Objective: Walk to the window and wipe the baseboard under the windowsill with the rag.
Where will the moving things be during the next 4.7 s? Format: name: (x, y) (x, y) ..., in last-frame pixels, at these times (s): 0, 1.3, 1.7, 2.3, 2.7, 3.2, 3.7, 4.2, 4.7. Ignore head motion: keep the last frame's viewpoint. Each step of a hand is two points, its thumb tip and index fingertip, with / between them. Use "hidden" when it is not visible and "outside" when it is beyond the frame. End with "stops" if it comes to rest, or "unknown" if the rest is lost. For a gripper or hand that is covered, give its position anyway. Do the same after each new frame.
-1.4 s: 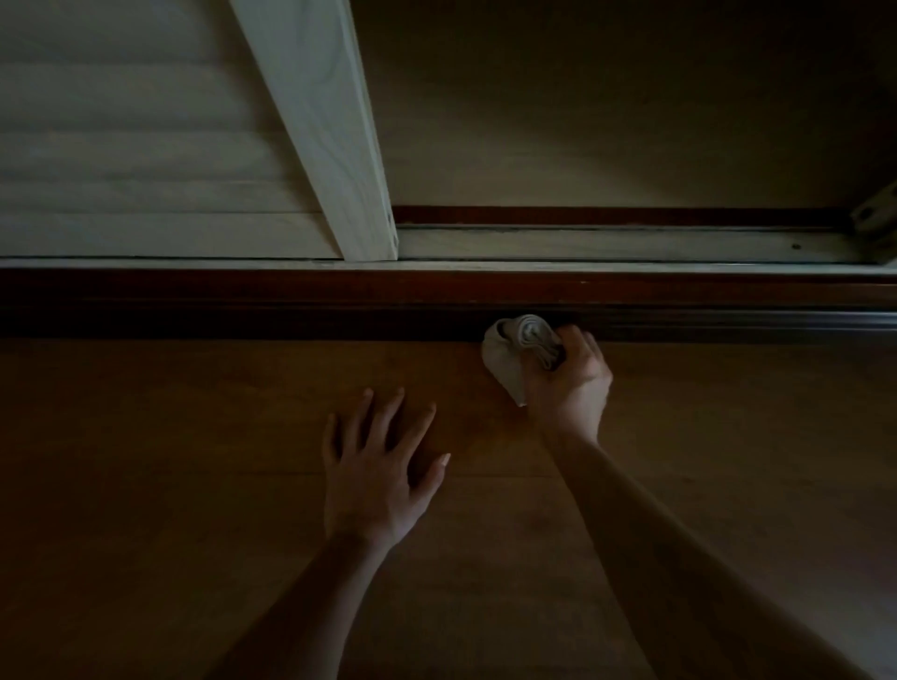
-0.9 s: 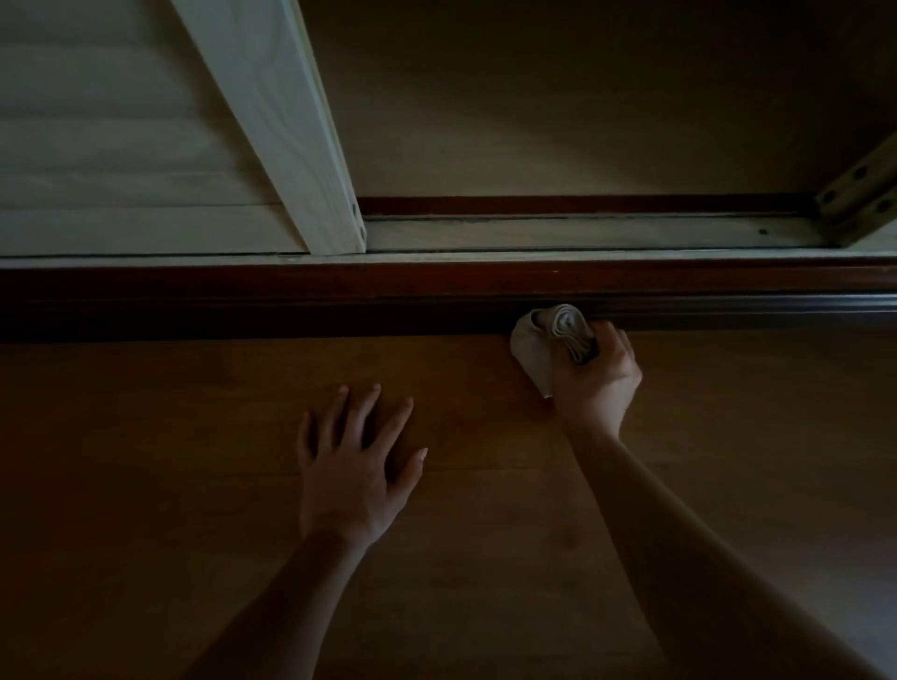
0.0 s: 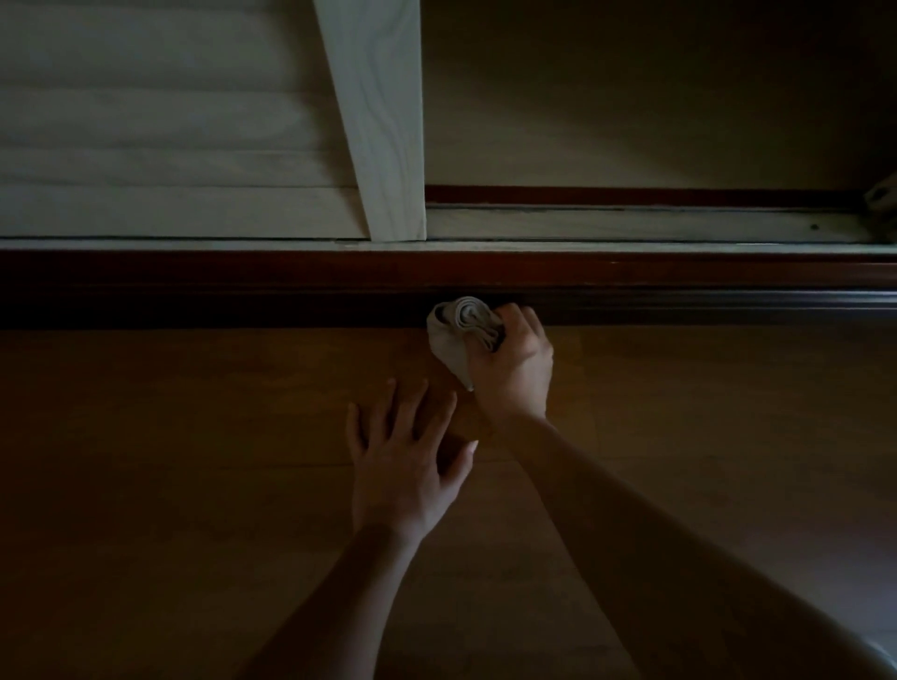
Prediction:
folded grey rag: (461, 334) (612, 332) (590, 332) (657, 332) (649, 333) (705, 332) (762, 331) (738, 331) (601, 330)
left hand: (472, 444)/(447, 399) (591, 443)/(558, 383) (592, 441)/(560, 385) (580, 437)/(553, 386) (582, 436)/(553, 389) (592, 432)/(562, 383) (584, 430)/(557, 386) (593, 429)/(561, 383) (579, 445)/(553, 401)
right hand: (474, 334)/(491, 328) (625, 337)/(642, 331) (605, 337)/(617, 326) (674, 336)/(690, 331) (666, 333)/(679, 323) (721, 334)/(736, 329) (785, 334)/(799, 328) (758, 334)/(768, 329) (616, 330)/(628, 323)

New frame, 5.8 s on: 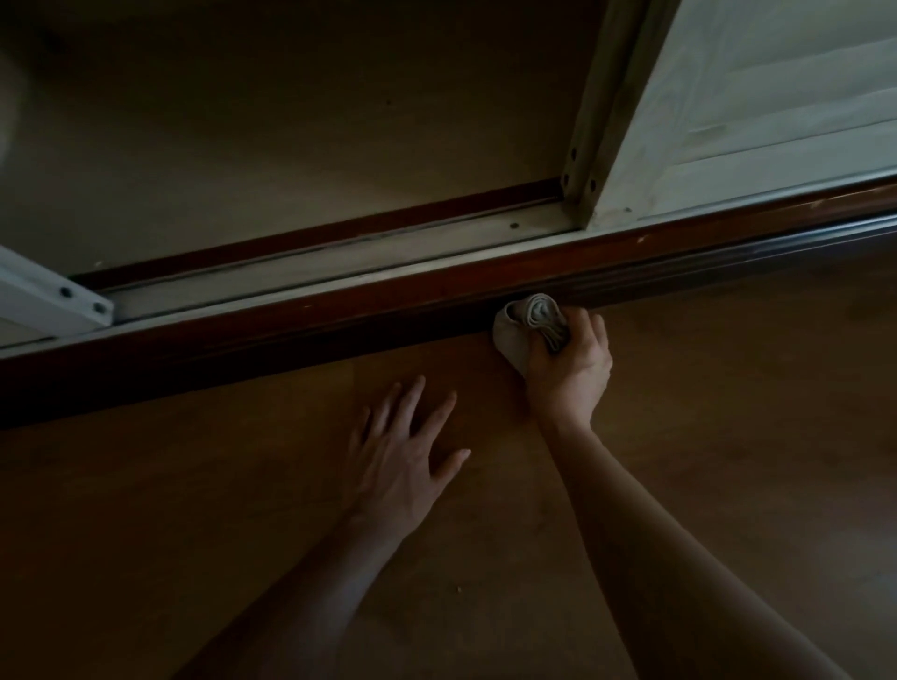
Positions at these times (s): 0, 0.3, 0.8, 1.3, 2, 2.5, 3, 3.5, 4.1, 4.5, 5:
folded grey rag: (526, 328) (540, 326) (513, 332) (573, 320) (633, 308) (644, 306) (506, 332) (681, 298) (696, 294) (638, 306) (711, 291)
left hand: (467, 450)/(449, 388) (492, 437)/(471, 378) (491, 430)/(475, 384) (486, 431)/(474, 385) (484, 429)/(474, 385) (485, 439)/(471, 388) (477, 435)/(466, 397) (582, 416)/(576, 359) (594, 414)/(582, 358) (598, 405)/(587, 361) (599, 407)/(590, 355)
right hand: (541, 336)/(554, 321) (557, 331)/(566, 318) (522, 332)/(534, 324) (592, 326)/(599, 314) (655, 313)/(664, 301) (665, 313)/(675, 298) (518, 334)/(531, 322) (699, 302)/(709, 291) (716, 297)/(723, 285) (654, 309)/(663, 290) (730, 294)/(738, 279)

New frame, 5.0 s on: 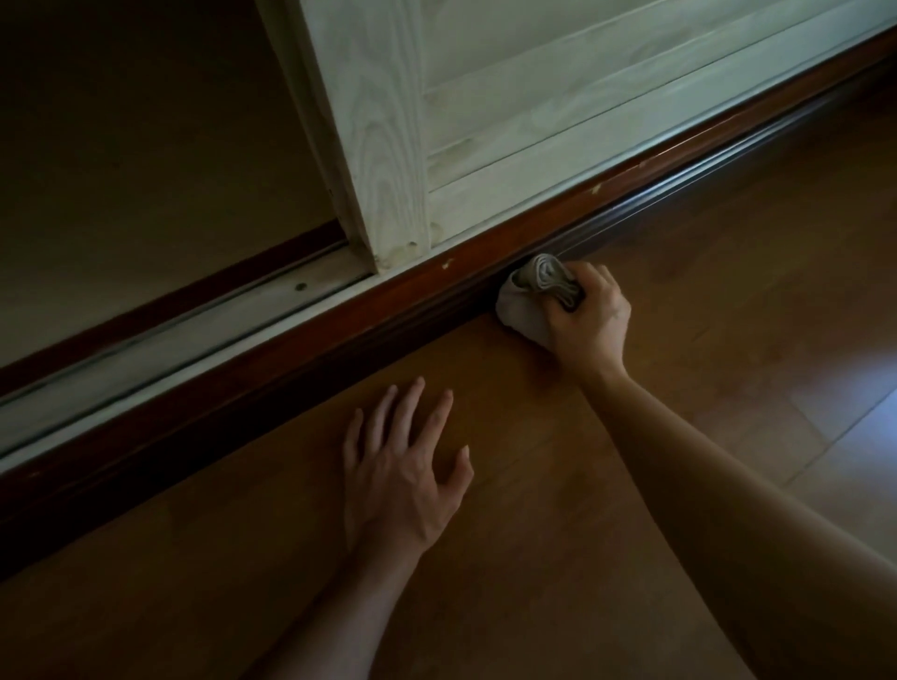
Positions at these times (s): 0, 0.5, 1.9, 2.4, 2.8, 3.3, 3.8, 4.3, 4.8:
folded grey rag: (535, 293) (579, 269) (611, 249) (612, 248) (623, 244) (618, 247) (628, 241) (663, 220) (692, 207)
left hand: (463, 450)/(443, 392) (463, 449)/(442, 395) (586, 371)/(561, 328) (592, 371)/(572, 321) stops
right hand: (552, 292)/(555, 275) (600, 266)/(603, 250) (632, 250)/(634, 232) (629, 252)/(634, 231) (636, 247)/(644, 226) (632, 245)/(633, 233) (642, 239)/(645, 224) (687, 218)/(689, 204) (715, 199)/(715, 191)

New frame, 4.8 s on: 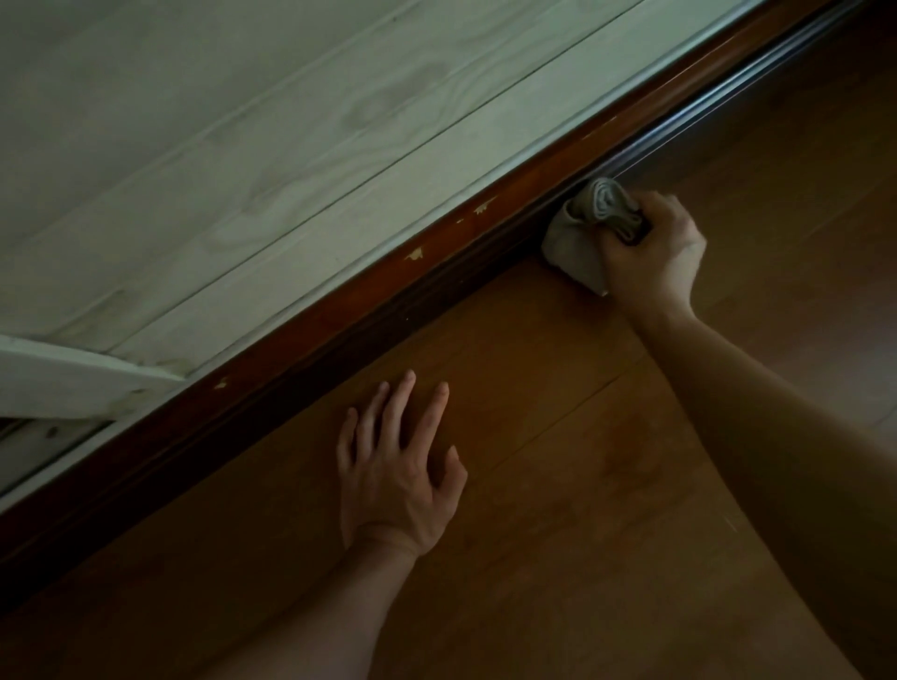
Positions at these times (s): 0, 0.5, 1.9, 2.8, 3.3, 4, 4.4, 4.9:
folded grey rag: (587, 229) (469, 311) (645, 188) (654, 180) (692, 153) (706, 145) (612, 209) (721, 144)
left hand: (453, 448)/(438, 386) (451, 450)/(438, 389) (591, 364)/(575, 308) (594, 354)/(572, 304) (585, 363)/(576, 303) (588, 360)/(574, 302) (593, 363)/(575, 307) (708, 284)/(685, 242)
right hand: (611, 219)/(616, 205) (477, 310)/(485, 288) (667, 186)/(672, 167) (674, 182)/(679, 158) (717, 149)/(723, 131) (736, 139)/(740, 120) (625, 210)/(627, 188) (746, 135)/(744, 117)

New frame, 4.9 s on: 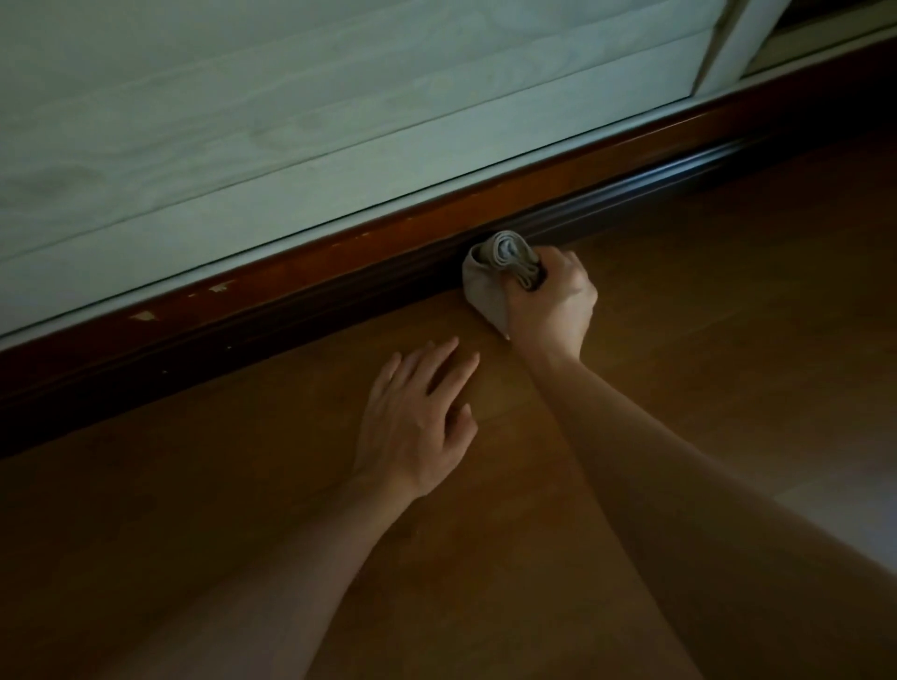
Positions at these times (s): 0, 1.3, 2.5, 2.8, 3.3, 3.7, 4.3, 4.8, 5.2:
folded grey rag: (499, 275) (564, 248) (635, 222) (537, 255) (628, 221) (630, 225) (656, 216) (663, 211) (708, 195)
left hand: (465, 403)/(469, 356) (483, 379)/(484, 331) (484, 376)/(483, 331) (484, 380)/(484, 335) (487, 377)/(483, 335) (487, 377)/(484, 334) (542, 362)/(545, 320) (612, 346)/(560, 323) (602, 345)/(562, 318)
right hand: (518, 273)/(522, 256) (579, 248)/(590, 233) (653, 214)/(667, 204) (541, 255)/(556, 242) (646, 223)/(654, 208) (650, 220)/(658, 219) (674, 217)/(681, 214) (682, 211)/(687, 205) (727, 198)/(734, 186)

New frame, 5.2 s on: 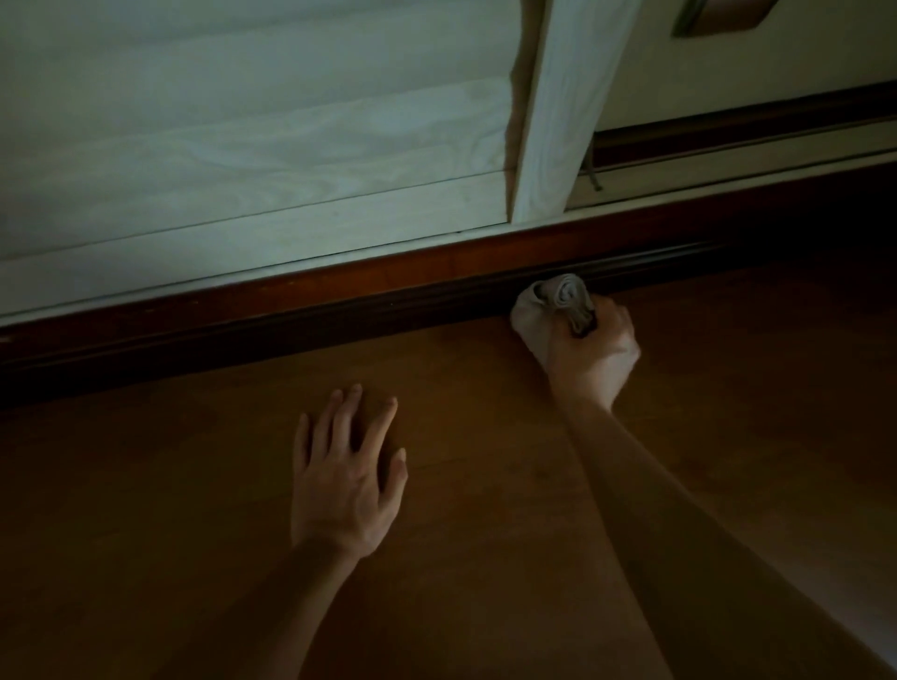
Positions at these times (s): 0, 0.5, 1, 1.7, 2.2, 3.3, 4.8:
folded grey rag: (549, 314) (526, 318) (640, 297) (486, 325) (625, 297) (635, 295) (741, 275)
left hand: (400, 449)/(385, 407) (399, 448)/(389, 404) (398, 450)/(387, 406) (398, 451)/(392, 404) (539, 432)/(529, 377) (562, 405)/(553, 367) (587, 390)/(577, 352)
right hand: (565, 322)/(577, 310) (539, 319)/(553, 308) (659, 298)/(668, 292) (492, 331)/(507, 315) (639, 302)/(650, 288) (650, 297)/(661, 282) (759, 279)/(773, 263)

